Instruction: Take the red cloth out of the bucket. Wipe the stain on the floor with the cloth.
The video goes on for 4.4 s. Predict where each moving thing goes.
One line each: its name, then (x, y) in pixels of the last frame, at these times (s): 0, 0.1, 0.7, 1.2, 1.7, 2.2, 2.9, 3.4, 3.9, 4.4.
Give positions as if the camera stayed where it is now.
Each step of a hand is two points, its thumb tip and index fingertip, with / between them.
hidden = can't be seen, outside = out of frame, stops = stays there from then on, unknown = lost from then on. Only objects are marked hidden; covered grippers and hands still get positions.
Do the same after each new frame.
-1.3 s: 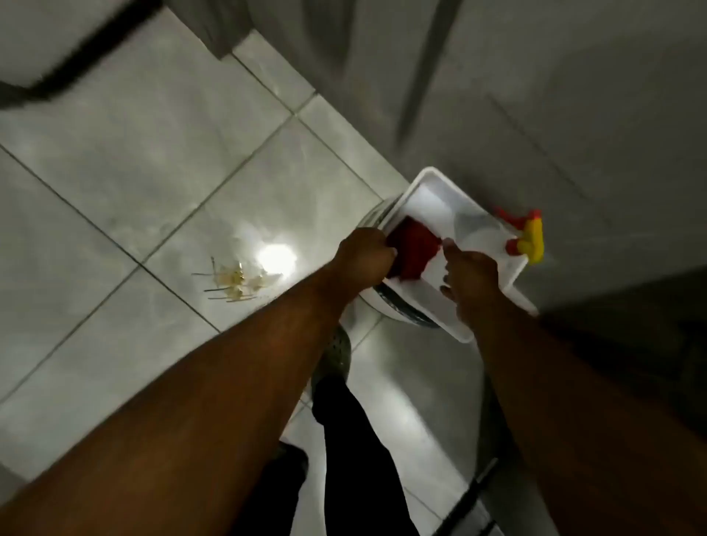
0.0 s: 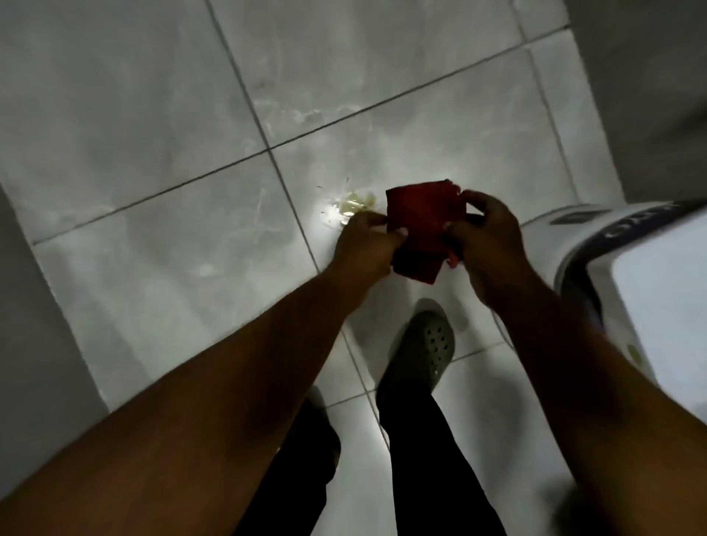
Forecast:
red cloth: (424, 227) (383, 233) (361, 231) (396, 204) (341, 202) (300, 192) (345, 193) (415, 232) (309, 227) (436, 179)
left hand: (408, 227)/(393, 218) (355, 242)/(351, 234) (271, 241)/(242, 211) (271, 233)/(240, 202) (262, 231)/(229, 202) (256, 228)/(223, 199) (255, 228)/(224, 194) (259, 230)/(227, 196) (259, 229)/(226, 196) (253, 224)/(215, 196)
right hand: (446, 226)/(461, 189) (400, 232)/(409, 199) (330, 253)/(351, 229) (364, 218)/(400, 198) (334, 236)/(335, 202) (281, 224)/(288, 190) (304, 204)/(341, 182) (380, 235)/(423, 224) (307, 269)/(305, 235) (396, 169)/(443, 168)

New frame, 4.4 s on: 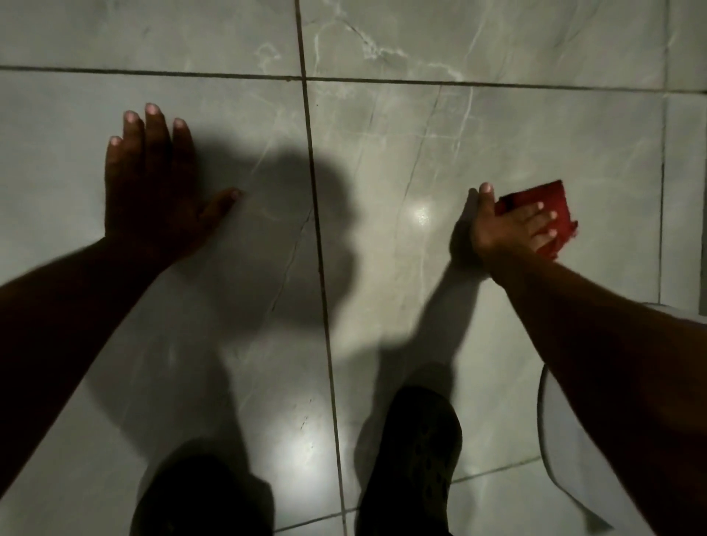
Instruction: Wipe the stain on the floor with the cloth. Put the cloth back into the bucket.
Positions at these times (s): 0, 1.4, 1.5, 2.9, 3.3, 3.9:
red cloth: (536, 220) (320, 158) (398, 173) (409, 293) (415, 289) outside
left hand: (234, 194)/(176, 119) (198, 188)/(138, 107) (201, 185)/(141, 104) (323, 289)/(303, 247) (400, 300)/(389, 289) unknown
right hand: (487, 185)/(541, 207) (302, 223)/(318, 159) (366, 233)/(393, 174) (410, 308)/(420, 283) (428, 289)/(432, 293) outside

